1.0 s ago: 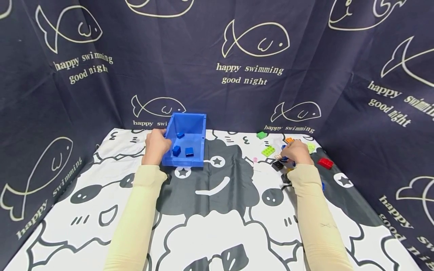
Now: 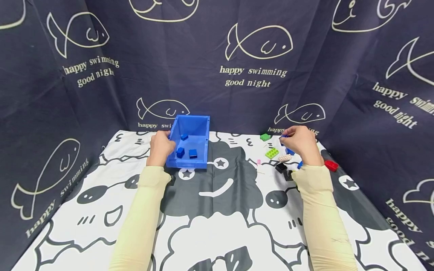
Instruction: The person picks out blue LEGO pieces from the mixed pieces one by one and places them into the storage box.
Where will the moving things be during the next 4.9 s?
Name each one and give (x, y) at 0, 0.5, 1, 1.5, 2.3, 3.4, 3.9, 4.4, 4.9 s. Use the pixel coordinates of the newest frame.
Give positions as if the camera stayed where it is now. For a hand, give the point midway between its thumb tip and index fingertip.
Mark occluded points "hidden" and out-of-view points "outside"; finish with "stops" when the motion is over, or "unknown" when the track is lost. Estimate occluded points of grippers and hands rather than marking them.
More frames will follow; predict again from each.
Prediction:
blue LEGO brick: (283, 136) (273, 136) (254, 129) (229, 127) (197, 122) hidden hidden (188, 147) (188, 147)
right hand: (288, 138) (275, 137) (256, 130) (231, 127) (199, 124) (191, 133) stops

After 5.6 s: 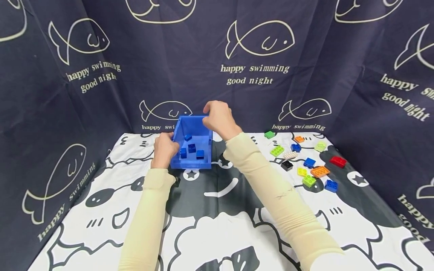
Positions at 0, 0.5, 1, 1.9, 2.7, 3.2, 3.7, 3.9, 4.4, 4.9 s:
blue LEGO brick: (296, 148) (296, 148) (296, 148) (296, 148) (290, 149) (292, 148) (295, 142) (293, 138) hidden hidden
right hand: (210, 116) (241, 108) (274, 117) (297, 142) (296, 148) (299, 146) (301, 136) (298, 132) (279, 126) (257, 124)

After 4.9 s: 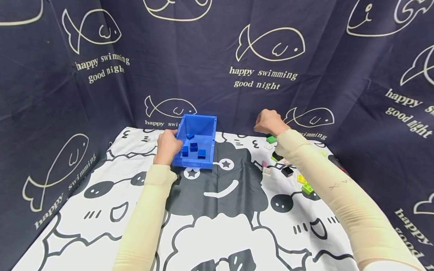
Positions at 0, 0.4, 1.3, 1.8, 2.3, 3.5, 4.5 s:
blue LEGO brick: hidden hidden (207, 123) (197, 126) (193, 131) (201, 158) (201, 158)
right hand: (263, 128) (245, 125) (210, 124) (200, 129) (199, 132) (196, 134) (226, 116)

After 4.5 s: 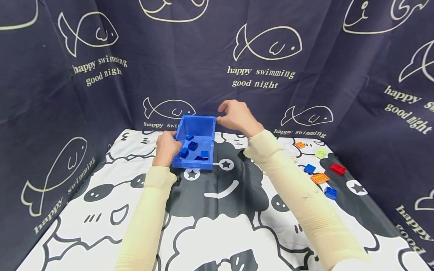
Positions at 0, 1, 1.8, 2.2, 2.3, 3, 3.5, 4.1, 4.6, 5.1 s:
blue LEGO brick: (309, 169) (309, 169) (309, 169) (309, 169) (309, 169) (309, 171) (309, 166) (301, 152) (291, 144) (257, 137)
right hand: (223, 116) (303, 138) (314, 160) unknown

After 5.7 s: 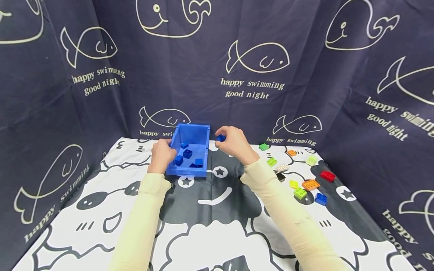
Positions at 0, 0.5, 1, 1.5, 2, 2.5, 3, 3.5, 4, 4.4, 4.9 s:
blue LEGO brick: (221, 139) (204, 137) (190, 139) (189, 146) (189, 153) (188, 160) stops
right hand: (220, 139) (203, 138) (191, 140) (189, 146) (188, 148) (189, 144) (204, 143) (231, 153) (262, 164) (300, 166) (323, 185)

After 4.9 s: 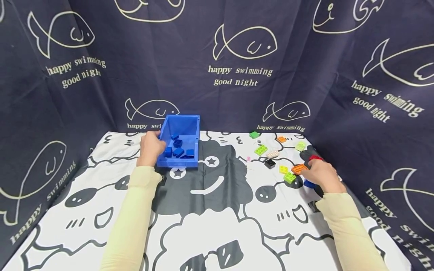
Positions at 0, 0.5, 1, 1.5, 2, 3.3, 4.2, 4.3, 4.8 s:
blue LEGO brick: (310, 183) (309, 181) (308, 179) (307, 177) (307, 175) (265, 138) (210, 127) (206, 127) (186, 130)
right hand: (311, 171) (313, 184) (313, 185) (313, 185) (313, 180) (269, 139) (213, 128) (208, 128) (189, 131)

